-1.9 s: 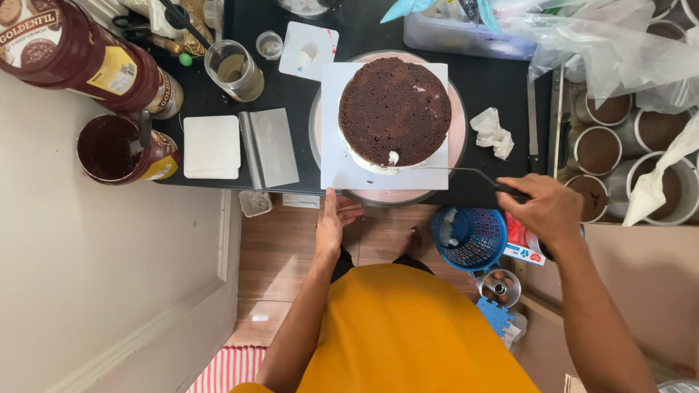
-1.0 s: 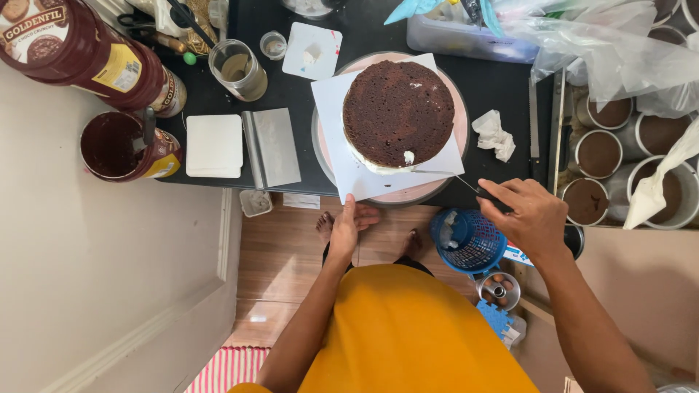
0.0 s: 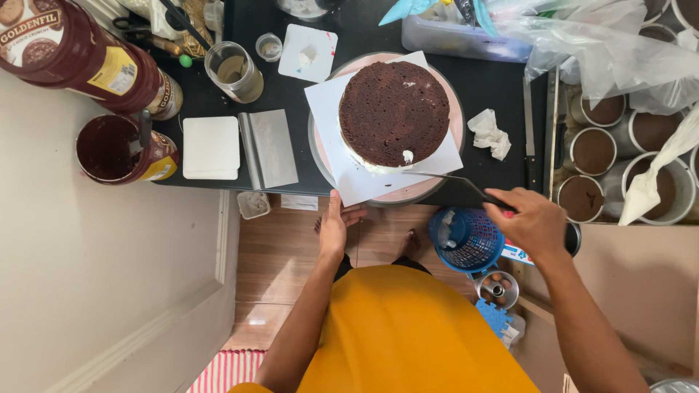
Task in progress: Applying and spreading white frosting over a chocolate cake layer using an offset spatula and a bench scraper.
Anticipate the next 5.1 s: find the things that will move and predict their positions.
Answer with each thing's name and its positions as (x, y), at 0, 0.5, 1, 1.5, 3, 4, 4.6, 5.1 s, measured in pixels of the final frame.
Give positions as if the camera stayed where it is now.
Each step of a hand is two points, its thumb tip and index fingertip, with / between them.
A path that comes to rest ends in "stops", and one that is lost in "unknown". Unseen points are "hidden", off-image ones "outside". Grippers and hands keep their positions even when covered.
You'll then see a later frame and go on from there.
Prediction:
offset spatula with black handle: (467, 182) (458, 191) (460, 187) (457, 197) (464, 176) (468, 192) (451, 173) (437, 185)
left hand: (330, 191)/(351, 194) (340, 197)/(362, 210) (347, 198)/(369, 211) (328, 193)/(351, 200) (336, 188)/(348, 188) (327, 192)/(350, 198) (356, 198)/(381, 210) (355, 199)/(378, 208)
right hand: (488, 205)/(490, 191) (472, 204)/(471, 188) (476, 206)/(478, 189) (473, 218)/(474, 199) (490, 188)/(484, 174) (496, 216)/(496, 199) (477, 204)/(478, 184) (460, 208)/(461, 187)

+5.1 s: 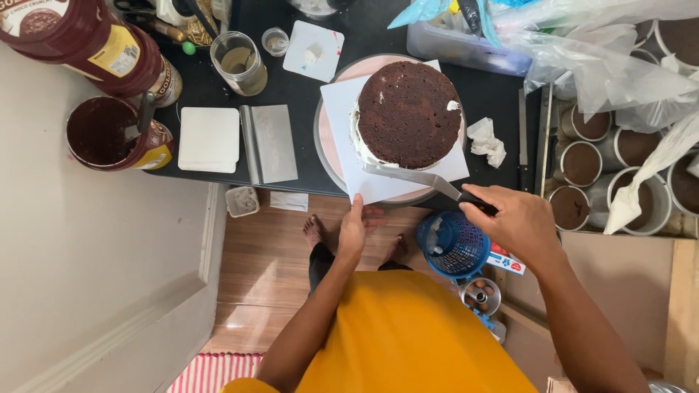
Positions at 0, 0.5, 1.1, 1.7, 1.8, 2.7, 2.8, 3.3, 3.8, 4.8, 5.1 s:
offset spatula with black handle: (442, 184) (470, 189) (441, 192) (529, 191) (517, 191) (514, 215) (463, 229) (373, 204) (267, 222) (239, 233) (227, 242)
chocolate cake on square white board: (404, 120) (406, 120) (406, 120) (410, 122) (408, 122) (393, 128) stops
piping bag of white frosting: (650, 169) (650, 169) (650, 169) (650, 169) (650, 169) (650, 169) (650, 169) (690, 149) (681, 230) (497, 19) (460, 16)
left hand: (355, 196)/(377, 207) (357, 196)/(380, 204) (350, 196)/(378, 207) (327, 189)/(354, 199) (327, 188)/(352, 197) (374, 225)/(385, 239) (428, 243)/(436, 240) (416, 208)/(437, 217) (286, 203)/(309, 199) (255, 215)/(277, 215) (241, 223)/(262, 221)
right hand: (464, 208)/(465, 187) (488, 214)/(492, 193) (460, 213)/(462, 198) (545, 216)/(551, 197) (530, 216)/(537, 198) (526, 238)/(537, 222) (479, 252)/(490, 237) (665, 186)/(687, 192) outside (418, 92)/(417, 123) (384, 80)/(388, 113)

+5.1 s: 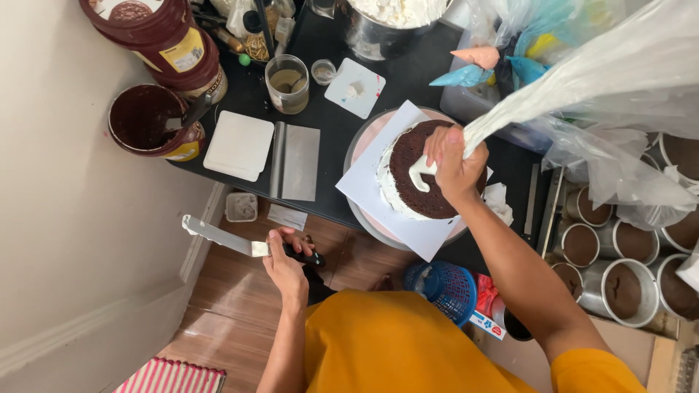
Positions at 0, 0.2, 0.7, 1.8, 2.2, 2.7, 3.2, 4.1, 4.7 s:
offset spatula with black handle: (253, 248) (251, 250) (259, 239) (265, 219) (263, 229) (458, 239) (542, 251) (475, 271) (496, 240)
chocolate cake on square white board: (422, 175) (422, 175) (422, 175) (422, 175) (422, 175) (422, 175) (422, 175) (438, 170) (444, 169)
piping bag of white frosting: (541, 96) (537, 80) (555, 143) outside outside outside stops
left hand: (271, 232)/(291, 233) (269, 234)/(290, 235) (276, 227)/(296, 230) (293, 220)/(296, 220) (298, 238)/(299, 236) (486, 258)/(485, 240) (417, 224)/(406, 205) (331, 205)/(360, 210) (339, 201)/(367, 208)
right hand: (451, 131)/(443, 160) (465, 103)/(454, 130) (500, 160)/(489, 185) outside (671, 286)/outside (639, 273)/(658, 265) (552, 293)/(565, 261) (510, 303)/(508, 272) (529, 267)/(526, 240)

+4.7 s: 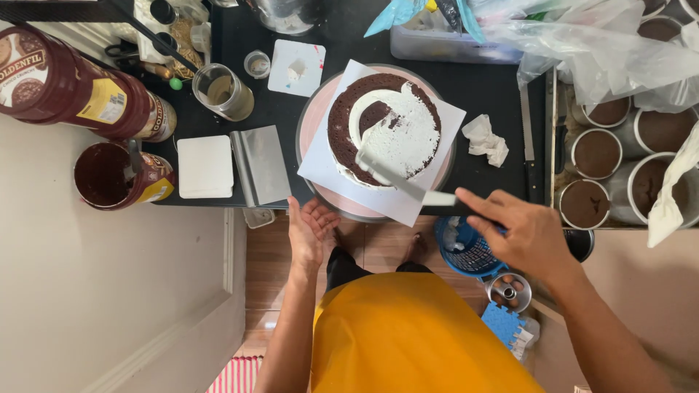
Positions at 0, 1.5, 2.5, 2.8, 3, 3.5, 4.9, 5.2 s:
offset spatula with black handle: (431, 198) (437, 214) (420, 214) (446, 217) (439, 213) (437, 184) (432, 210) (440, 205)
left hand: (286, 199)/(324, 195) (301, 206)/(344, 209) (304, 206)/(342, 208) (310, 212)/(348, 218) (308, 209)/(347, 212) (313, 209)/(355, 216) (307, 213)/(349, 215) (307, 212)/(349, 214)
right hand: (472, 217)/(462, 189) (479, 234)/(470, 205) (458, 243)/(447, 212) (480, 244)/(477, 214) (475, 245)/(468, 213) (475, 211)/(467, 182) (464, 242)/(460, 212) (475, 237)/(471, 206)

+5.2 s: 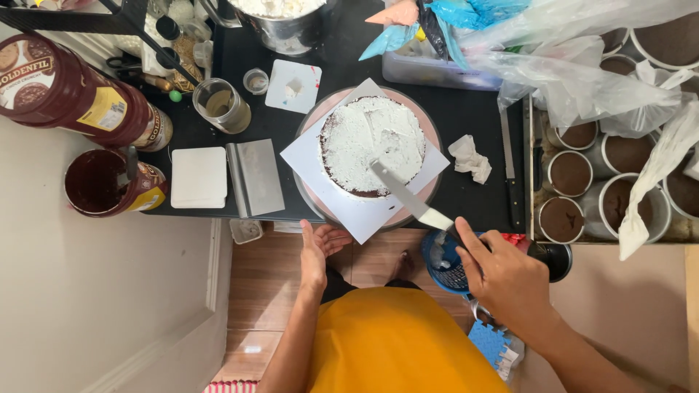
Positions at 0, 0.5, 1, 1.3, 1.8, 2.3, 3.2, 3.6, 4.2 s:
offset spatula with black handle: (431, 216) (443, 187) (436, 216) (422, 227) (410, 238) (413, 228) (418, 236) (431, 204) (435, 195)
left hand: (301, 222)/(342, 225) (299, 221)/(328, 218) (297, 220)/(335, 217) (306, 225)/(344, 226) (301, 223)/(343, 227) (310, 222)/(356, 229) (288, 218)/(325, 215) (294, 217)/(336, 221) (302, 218)/(345, 232)
right hand: (464, 247)/(461, 217) (470, 226)/(470, 196) (465, 249)/(464, 220) (450, 260)/(447, 230) (444, 270)/(442, 238) (444, 261)/(439, 231) (452, 266)/(446, 239) (460, 231)/(460, 204) (461, 224)/(463, 197)

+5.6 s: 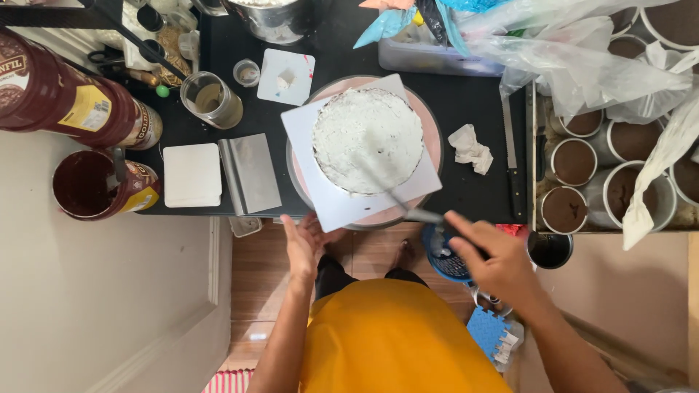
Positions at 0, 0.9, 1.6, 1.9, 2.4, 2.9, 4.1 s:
offset spatula with black handle: (417, 214) (415, 215) (407, 215) (444, 175) (396, 226) (454, 223) (418, 211)
chocolate cake on square white board: (366, 144) (370, 140) (370, 132) stops
left hand: (284, 218)/(326, 214) (303, 226)/(352, 233) (297, 217)/(336, 212) (290, 222)/(325, 214) (281, 218)/(327, 214) (279, 217)/(319, 207) (275, 217)/(312, 205)
right hand: (449, 249)/(445, 219) (451, 249)/(446, 220) (446, 238)/(442, 210) (470, 206)/(471, 178) (436, 245)/(429, 218) (483, 256)/(486, 230) (448, 239)/(449, 212)

